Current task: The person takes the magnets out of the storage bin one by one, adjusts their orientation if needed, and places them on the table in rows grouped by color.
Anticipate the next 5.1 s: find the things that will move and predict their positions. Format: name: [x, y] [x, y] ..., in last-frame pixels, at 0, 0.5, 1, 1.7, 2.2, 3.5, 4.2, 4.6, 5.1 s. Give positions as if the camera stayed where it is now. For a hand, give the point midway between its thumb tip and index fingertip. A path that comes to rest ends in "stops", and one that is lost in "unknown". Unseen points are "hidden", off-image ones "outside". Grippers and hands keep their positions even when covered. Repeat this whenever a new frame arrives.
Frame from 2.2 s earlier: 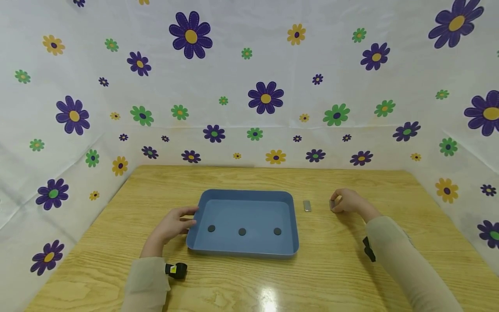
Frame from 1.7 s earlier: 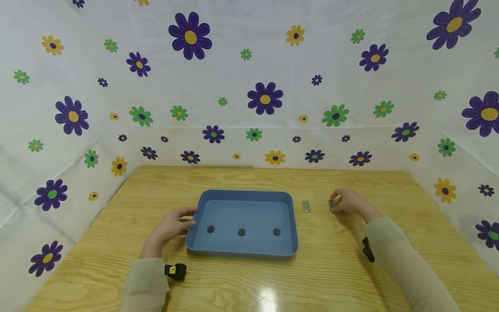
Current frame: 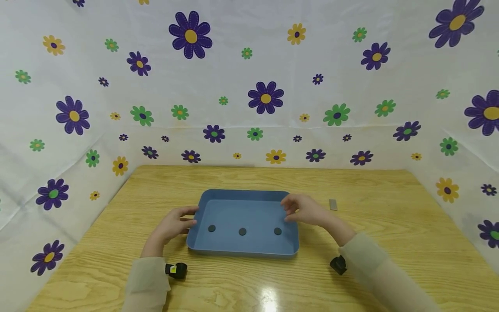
black round magnet: [278, 231] [278, 231] [278, 231] [277, 230] [277, 230] [280, 219] [301, 220] [309, 219] [307, 225]
right hand: [283, 211] [277, 217] [277, 222] [277, 230] [278, 231] [279, 220] [300, 219] [308, 219] [307, 224]

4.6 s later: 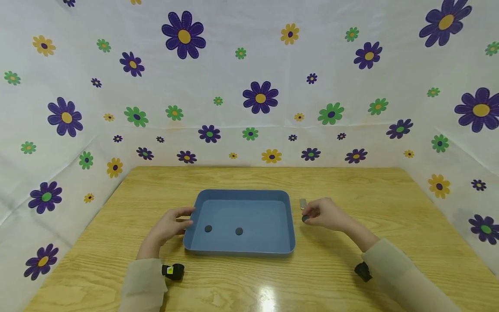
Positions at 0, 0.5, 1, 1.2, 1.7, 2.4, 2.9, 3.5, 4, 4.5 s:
right hand: [303, 217] [303, 222] [302, 224] [302, 224] [303, 225] [300, 216] [285, 214] [256, 219] [244, 224] [241, 226]

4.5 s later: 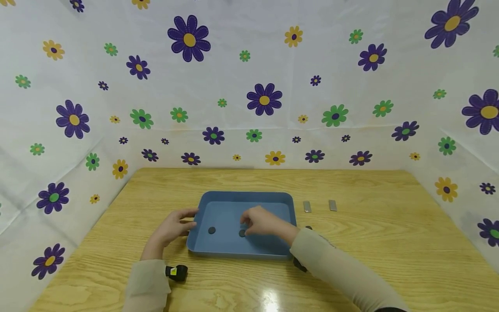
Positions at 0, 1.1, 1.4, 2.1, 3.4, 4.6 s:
black round magnet: [242, 233] [242, 232] [241, 233] [242, 229] [308, 218] [327, 226]
right hand: [244, 228] [243, 234] [242, 234] [244, 228] [308, 218] [326, 225]

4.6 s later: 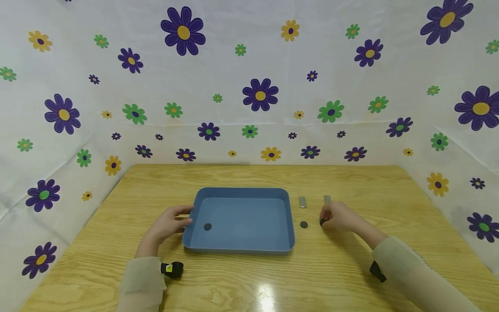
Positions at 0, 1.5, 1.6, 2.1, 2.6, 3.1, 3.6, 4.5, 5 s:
right hand: [321, 221] [316, 209] [314, 208] [297, 205] [274, 206] [255, 211] [239, 215] [216, 217] [210, 219]

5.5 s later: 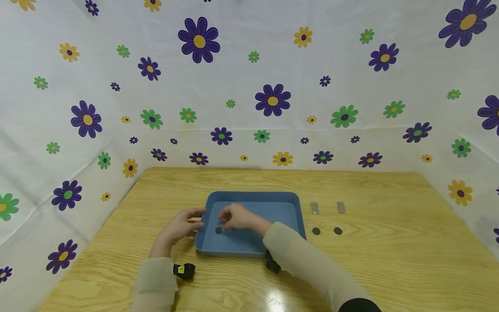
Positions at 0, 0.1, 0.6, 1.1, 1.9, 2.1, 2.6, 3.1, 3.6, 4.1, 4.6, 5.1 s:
black round magnet: [219, 231] [219, 231] [219, 231] [218, 230] [220, 227] [219, 225] [221, 221] [237, 216] [274, 215] [323, 218] [354, 225] [359, 228]
right hand: [223, 223] [222, 224] [220, 227] [222, 229] [223, 224] [223, 223] [225, 220] [239, 216] [275, 215] [323, 218] [352, 224] [359, 227]

